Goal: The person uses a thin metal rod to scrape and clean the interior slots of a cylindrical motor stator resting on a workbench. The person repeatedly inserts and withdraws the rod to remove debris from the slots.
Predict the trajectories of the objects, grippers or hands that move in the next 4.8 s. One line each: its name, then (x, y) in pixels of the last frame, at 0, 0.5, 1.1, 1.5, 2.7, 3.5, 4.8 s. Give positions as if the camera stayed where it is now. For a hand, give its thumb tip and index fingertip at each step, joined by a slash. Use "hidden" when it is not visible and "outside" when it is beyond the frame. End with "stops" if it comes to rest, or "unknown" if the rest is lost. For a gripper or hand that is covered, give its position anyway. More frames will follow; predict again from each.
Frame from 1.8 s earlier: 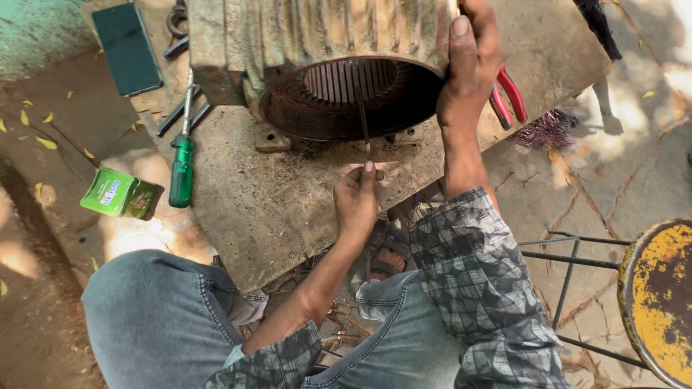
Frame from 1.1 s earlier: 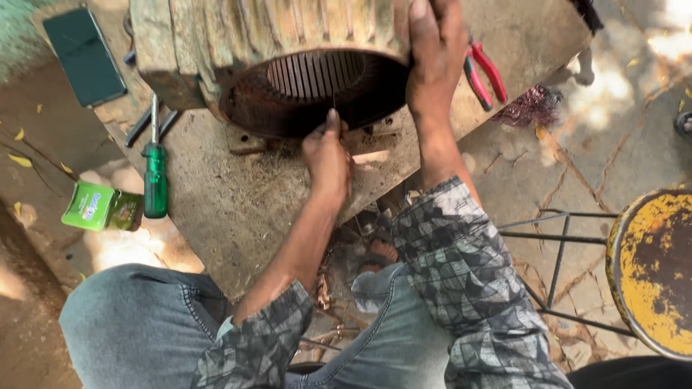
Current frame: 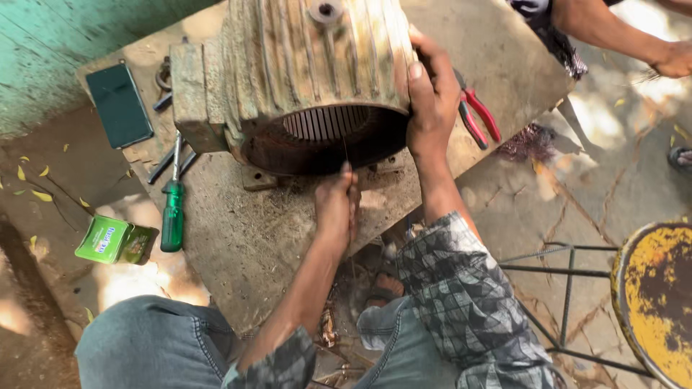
thin flat metal rod: (349, 186) (344, 167) (349, 190) (353, 196) (354, 207) (358, 191) (352, 179)
left hand: (346, 164)/(354, 182) (342, 154)/(355, 170) (344, 153)/(355, 175) (342, 153)/(357, 175) (350, 188)/(359, 214) (347, 167)/(364, 186) (350, 162)/(350, 191)

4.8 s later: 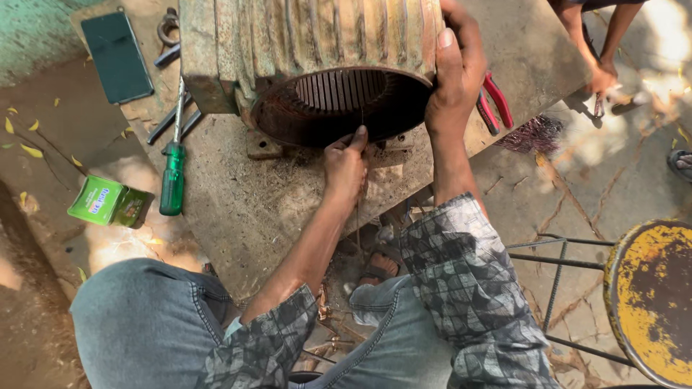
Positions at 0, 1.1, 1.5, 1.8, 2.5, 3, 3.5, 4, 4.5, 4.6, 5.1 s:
thin flat metal rod: (361, 160) (368, 163) (368, 167) (371, 168) (364, 173) (362, 166) (361, 172) (358, 163) (357, 181) stops
left hand: (360, 142)/(358, 172) (363, 142)/(376, 159) (355, 143)/(367, 162) (355, 142)/(371, 159) (354, 142)/(368, 162) (357, 135)/(370, 141) (360, 134)/(373, 136) (358, 134)/(366, 136) (357, 180)/(373, 185) (357, 167)/(373, 178) (361, 152)/(382, 160)
right hand: (446, 48)/(436, 15) (444, 39)/(438, 11) (437, 45)/(434, 19) (438, 45)/(435, 20) (440, 38)/(441, 3) (441, 42)/(440, 6) (442, 42)/(437, 11) (443, 30)/(441, 3) (446, 34)/(438, 3) stops

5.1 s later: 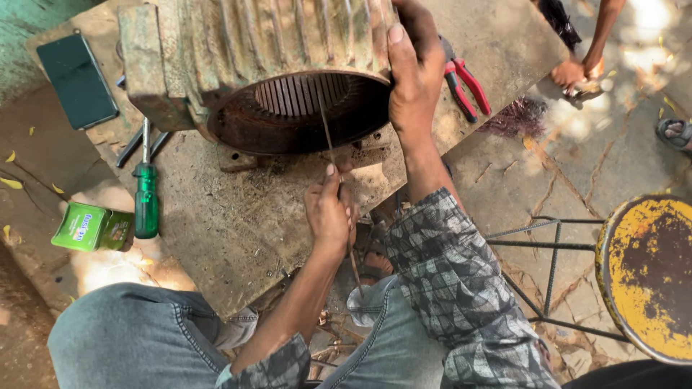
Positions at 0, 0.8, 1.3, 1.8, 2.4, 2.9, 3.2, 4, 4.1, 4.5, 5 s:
thin flat metal rod: (337, 186) (351, 185) (347, 183) (345, 184) (348, 172) (334, 146) (351, 186) (349, 192) (348, 168) stops
left hand: (334, 156)/(358, 162) (334, 127)/(347, 143) (333, 131)/(352, 143) (336, 130)/(349, 135) (333, 141)/(352, 158) (322, 127)/(341, 142) (338, 148)/(358, 161) (339, 148)/(350, 148) (338, 147)/(347, 153) (342, 137)/(356, 147) (348, 144)/(349, 166)

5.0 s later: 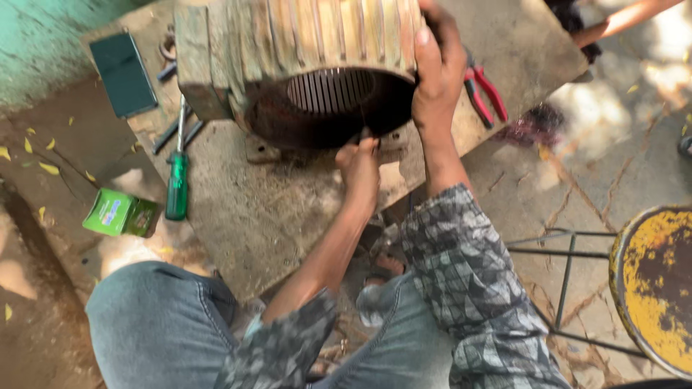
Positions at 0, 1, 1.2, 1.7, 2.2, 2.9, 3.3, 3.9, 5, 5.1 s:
thin flat metal rod: (371, 164) (371, 161) (375, 165) (376, 158) (382, 166) (386, 177) (370, 150) (372, 157) (380, 143) (385, 159)
left hand: (369, 138)/(369, 158) (365, 138)/(381, 158) (370, 133)/(382, 157) (372, 120)/(379, 144) (378, 132)/(386, 151) (379, 137)/(388, 151) (365, 127)/(373, 139) (372, 141)/(387, 155) (377, 123)/(389, 131) (380, 138)/(396, 161)
right hand: (424, 35)/(421, 5) (423, 37)/(416, 6) (426, 35)/(417, 5) (430, 24)/outside (434, 42)/(430, 17) (427, 29)/(424, 14) (428, 32)/(422, 18) (429, 32)/(421, 7) (438, 23)/(424, 6) (436, 23)/outside

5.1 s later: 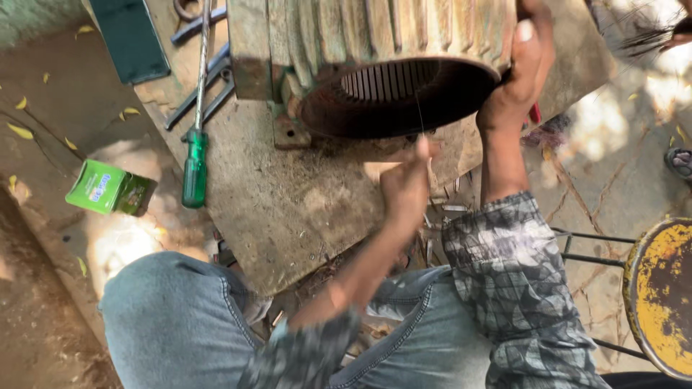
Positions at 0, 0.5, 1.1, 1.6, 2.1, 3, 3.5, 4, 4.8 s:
thin flat metal rod: (424, 164) (421, 167) (432, 166) (419, 174) (412, 180) (416, 209) (389, 172) (423, 152) (410, 150)
left hand: (424, 142)/(433, 167) (421, 136)/(440, 137) (429, 131)/(442, 148) (414, 120)/(427, 134) (412, 126)/(427, 139) (416, 178)/(429, 193) (396, 146)/(406, 161) (351, 80)/(312, 6) (359, 77)/outside
right hand: (531, 29)/outside (528, 33)/(513, 0) (535, 35)/(517, 1) (527, 30)/outside (507, 47)/(499, 17) (528, 45)/(529, 28) (388, 216)/(376, 222) (423, 154)/(418, 160) (406, 156)/(415, 169)

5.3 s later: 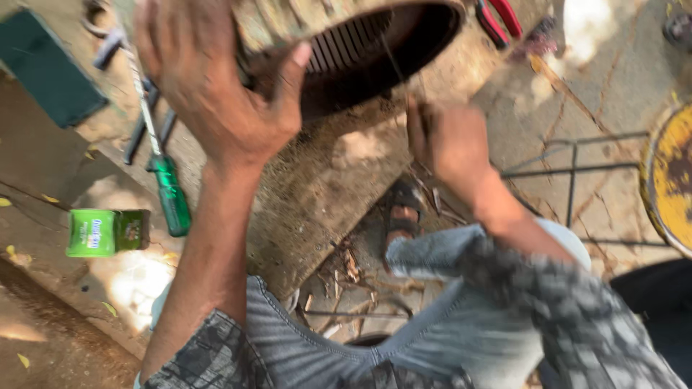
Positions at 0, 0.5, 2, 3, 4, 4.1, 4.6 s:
thin flat metal rod: (415, 110) (405, 104) (403, 102) (411, 134) (419, 119) (411, 105) (421, 111)
right hand: (405, 111)/(418, 123) (397, 89)/(394, 98) (396, 72)/(389, 74) (412, 115)/(405, 120) (410, 99)/(403, 114) (414, 106)/(404, 119) (411, 86)/(397, 108)

